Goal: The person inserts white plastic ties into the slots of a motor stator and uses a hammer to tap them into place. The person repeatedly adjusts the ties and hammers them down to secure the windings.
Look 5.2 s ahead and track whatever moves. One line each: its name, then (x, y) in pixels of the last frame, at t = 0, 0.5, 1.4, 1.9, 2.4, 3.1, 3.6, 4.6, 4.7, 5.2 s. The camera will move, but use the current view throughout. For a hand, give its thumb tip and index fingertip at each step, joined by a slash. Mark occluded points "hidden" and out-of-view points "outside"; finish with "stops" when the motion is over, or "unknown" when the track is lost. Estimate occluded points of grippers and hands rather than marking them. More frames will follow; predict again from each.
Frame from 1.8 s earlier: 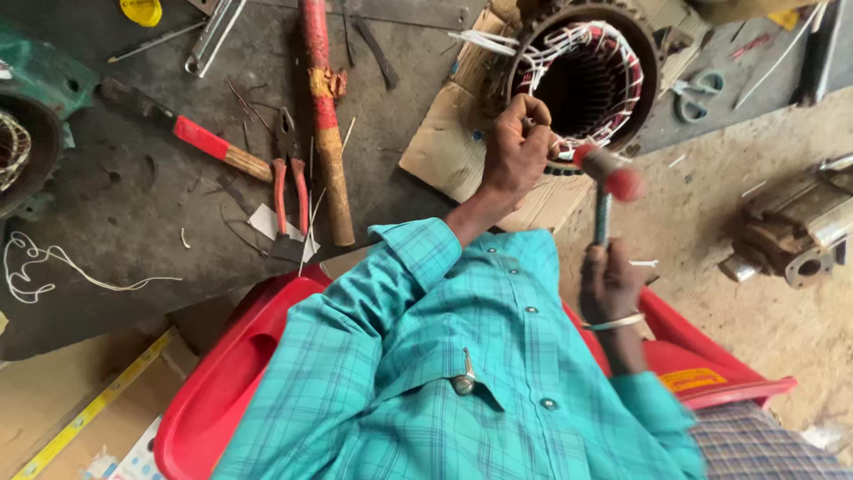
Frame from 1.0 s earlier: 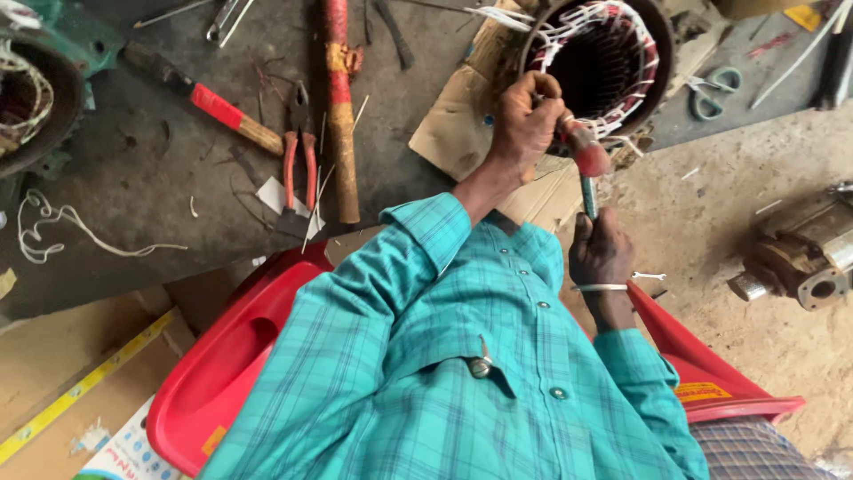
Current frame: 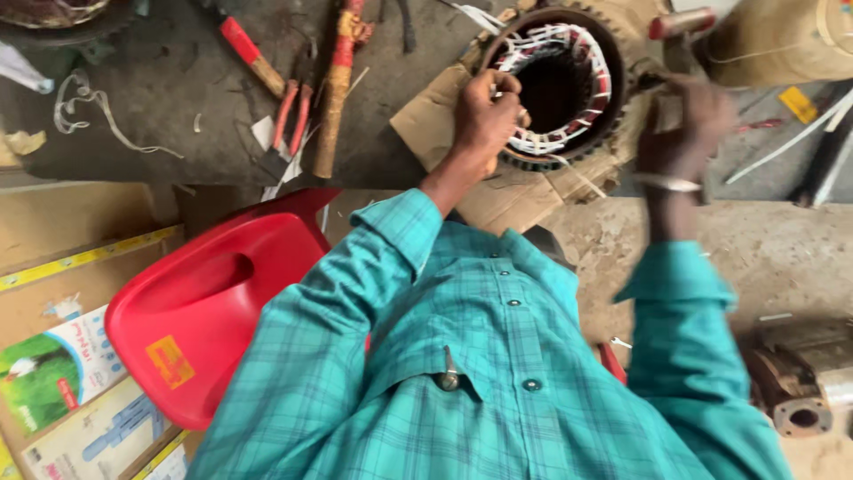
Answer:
red-faced mallet with black grip: (682, 80) (672, 111) stops
dark motor stator with white-laced windings: (553, 85) (551, 77) (519, 76) (536, 88) (532, 91) (535, 88) (538, 86) (509, 84) (528, 83) (543, 85)
white tie cord: (522, 135) (526, 134) (518, 147) (531, 125) (519, 119) (522, 118) (523, 121) (504, 153) (508, 153) (523, 148)
left hand: (512, 97)/(519, 93) (515, 107)/(518, 102) outside/(526, 39) (501, 113)/(497, 118) (497, 122)/(494, 124) (498, 120)/(494, 104) (497, 128)/(490, 123) (470, 122)/(492, 118) (465, 86)/(500, 103) (566, 3)/(585, 35)
right hand: (656, 108)/(662, 95) (519, 121)/(522, 116) (495, 143)/(498, 138) (515, 138)/(516, 130) (517, 138)/(516, 130) (525, 134)/(520, 134) (525, 127)/(528, 124) (499, 147)/(505, 132) (499, 150)/(503, 140) (502, 160)/(515, 149)

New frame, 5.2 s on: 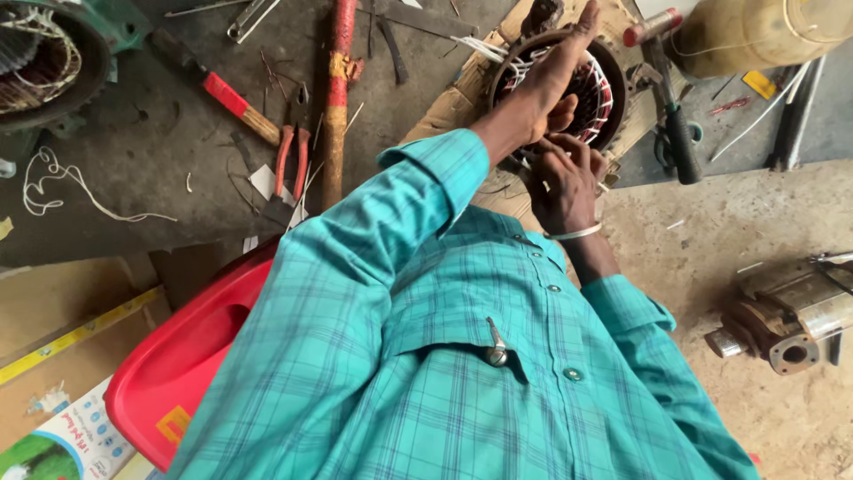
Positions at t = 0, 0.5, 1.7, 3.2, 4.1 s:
red-faced mallet with black grip: (670, 97) (670, 97) (670, 97) (640, 90) (631, 162)
dark motor stator with white-laced windings: (557, 96) (586, 100) (586, 108) (556, 85) (541, 100)
white tie cord: (530, 159) (538, 127) (536, 137) (605, 147) hidden
left hand: (581, 16)/(585, 45) (536, 108)/(525, 104) (545, 126)/(540, 117) (548, 173)/(531, 148) (529, 202)/(527, 168)
right hand: (524, 173)/(536, 160) (544, 164)/(551, 149) (547, 169)/(561, 166) (647, 113)/(657, 100) (620, 168)/(613, 202)

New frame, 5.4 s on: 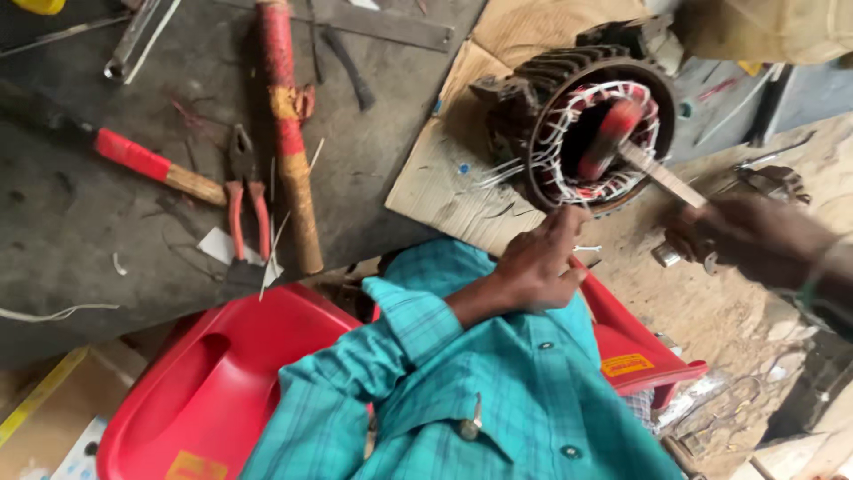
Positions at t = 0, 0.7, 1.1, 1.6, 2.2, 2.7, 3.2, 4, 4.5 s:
red-faced mallet with black grip: (670, 183) (683, 180) (678, 187) (663, 199) (671, 168) (684, 158) (688, 213) (691, 131) (666, 131)
dark motor stator with white-laced windings: (593, 136) (595, 142) (614, 128) (625, 132) (639, 125) (627, 133) (625, 122) (660, 140) (665, 151)
left hand: (588, 267)/(591, 209) (575, 253)/(580, 217) (577, 239)/(582, 205) (589, 230)/(584, 201) (593, 231)/(592, 199) (589, 234)/(588, 199) (579, 224)/(577, 190) (647, 201)/(637, 173) (697, 100)/(644, 116)
right hand: (688, 215)/(697, 241) (698, 209)/(727, 221) (700, 227)/(711, 245) (687, 233)/(701, 244) (685, 189)/(698, 218) (689, 189)/(721, 205) (695, 235)/(716, 236) (685, 160)/(686, 159) (647, 237)/(683, 220)

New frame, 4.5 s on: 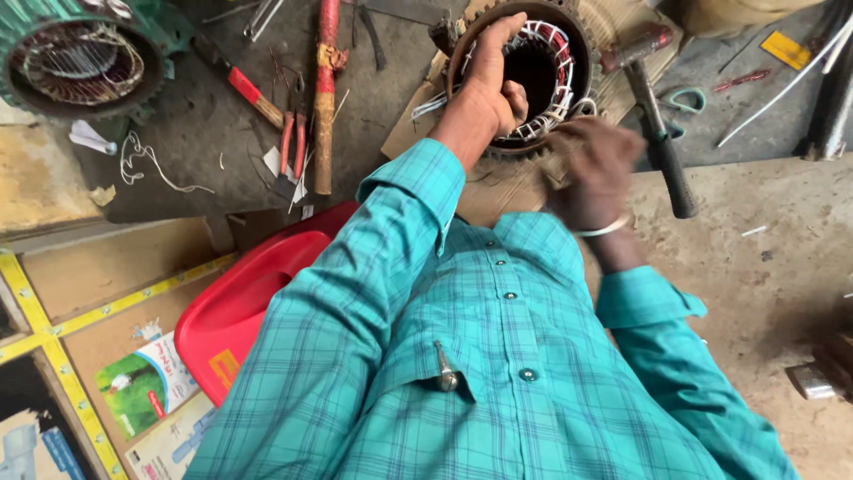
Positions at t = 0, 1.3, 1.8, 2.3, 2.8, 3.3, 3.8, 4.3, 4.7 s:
dark motor stator with white-laced windings: (522, 75) (504, 80) (503, 66) (514, 71) (517, 59) (512, 52) (512, 64) stops
white tie cord: (582, 109) (494, 119) (491, 115) (493, 122) (491, 117) (489, 111) (572, 112) (483, 112) (490, 113)
left hand: (518, 19)/(512, 56) (466, 115)/(461, 115) (483, 122)/(472, 121) (488, 127)/(480, 106) (482, 124)/(478, 130) (492, 136)/(477, 123) (502, 11)/(514, 46) (470, 110)/(467, 107) (482, 114)/(475, 117)
right hand: (539, 170)/(553, 137) (480, 160)/(494, 125) (496, 150)/(494, 125) (488, 155)/(500, 116) (485, 142)/(497, 106) (491, 133)/(501, 109) (468, 148)/(494, 101) (476, 140)/(499, 112) (487, 142)/(498, 111)

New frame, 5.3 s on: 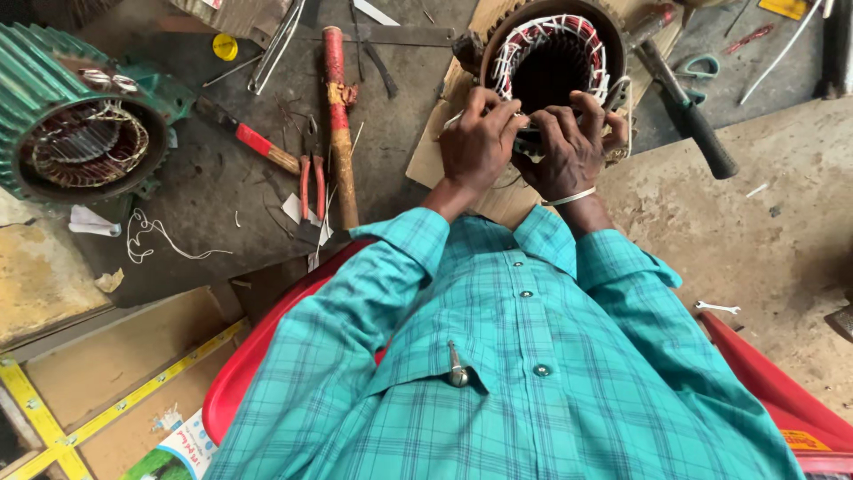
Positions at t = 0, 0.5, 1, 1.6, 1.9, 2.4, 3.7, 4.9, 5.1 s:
red-faced mallet with black grip: (680, 96) (680, 96) (680, 96) (674, 83) (719, 97) (651, 178) (693, 69) (712, 112) (695, 49)
dark motor stator with white-laced windings: (549, 69) (567, 67) (579, 84) (563, 47) (553, 59) (522, 69) (502, 70) (499, 57) (531, 60)
white tie cord: (522, 120) (537, 126) (653, 113) (650, 34) (660, 39) (602, 14) stops
brown cardboard sheet: (513, 117) (513, 117) (545, 122) (548, 99) stops
left hand: (527, 117)/(522, 103) (549, 138)/(529, 139) (546, 187)/(537, 161) (562, 147)/(550, 133) (540, 147)/(536, 133) (516, 145)/(515, 131) (506, 138)/(509, 125) (509, 109)/(522, 103) (503, 20)/(540, 55)
right hand: (526, 156)/(536, 117) (540, 143)/(550, 112) (608, 103)/(678, 101) (667, 95)/(686, 83) (714, 101)/(717, 111) (627, 173)/(617, 203) (648, 78)/(697, 105) (669, 123)/(668, 138) (676, 72)/(680, 52)

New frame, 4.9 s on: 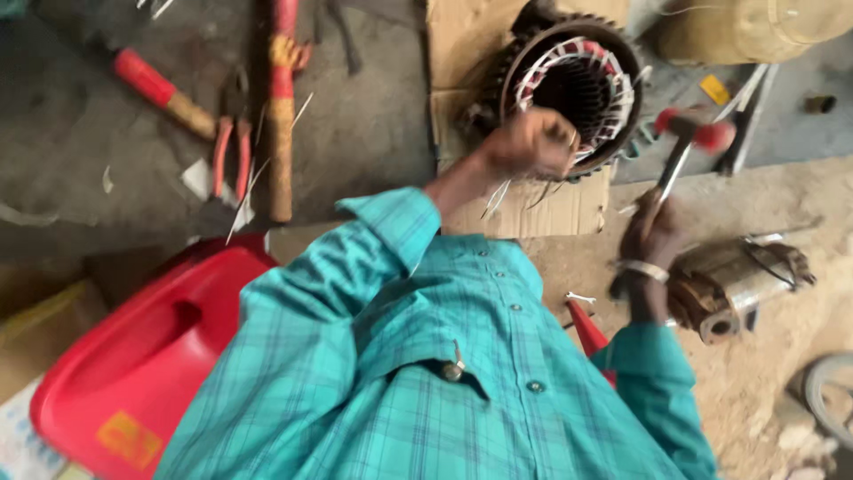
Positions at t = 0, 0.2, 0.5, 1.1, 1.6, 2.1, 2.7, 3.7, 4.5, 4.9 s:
red-faced mallet with black grip: (666, 184) (664, 123) (669, 113) stops
dark motor stator with white-laced windings: (570, 96) (587, 105) (592, 100) (614, 104) (633, 110) (626, 110) (634, 103) (635, 96) (649, 96) (645, 96)
white tie cord: (644, 75) (644, 75) (644, 75) (567, 140) (594, 140) (589, 153) (697, 115) (599, 144) (617, 136) (617, 136)
left hand: (569, 156)/(571, 147) (587, 59)/(588, 98) (611, 40)/(595, 62) (571, 151)/(561, 153) (581, 138)/(568, 141) (596, 154)/(587, 163) (652, 27)/(629, 52) (589, 148)/(581, 152) (612, 131)/(600, 120) (612, 123)/(586, 128)
right hand: (656, 195)/(644, 202) (666, 149)/(674, 133) (593, 171)/(614, 143) (580, 184)/(598, 153) (582, 187)/(602, 158) (584, 184)/(605, 156) (566, 189)/(603, 152) (595, 155)/(600, 142) (587, 168)/(614, 140) (589, 167)/(613, 141)

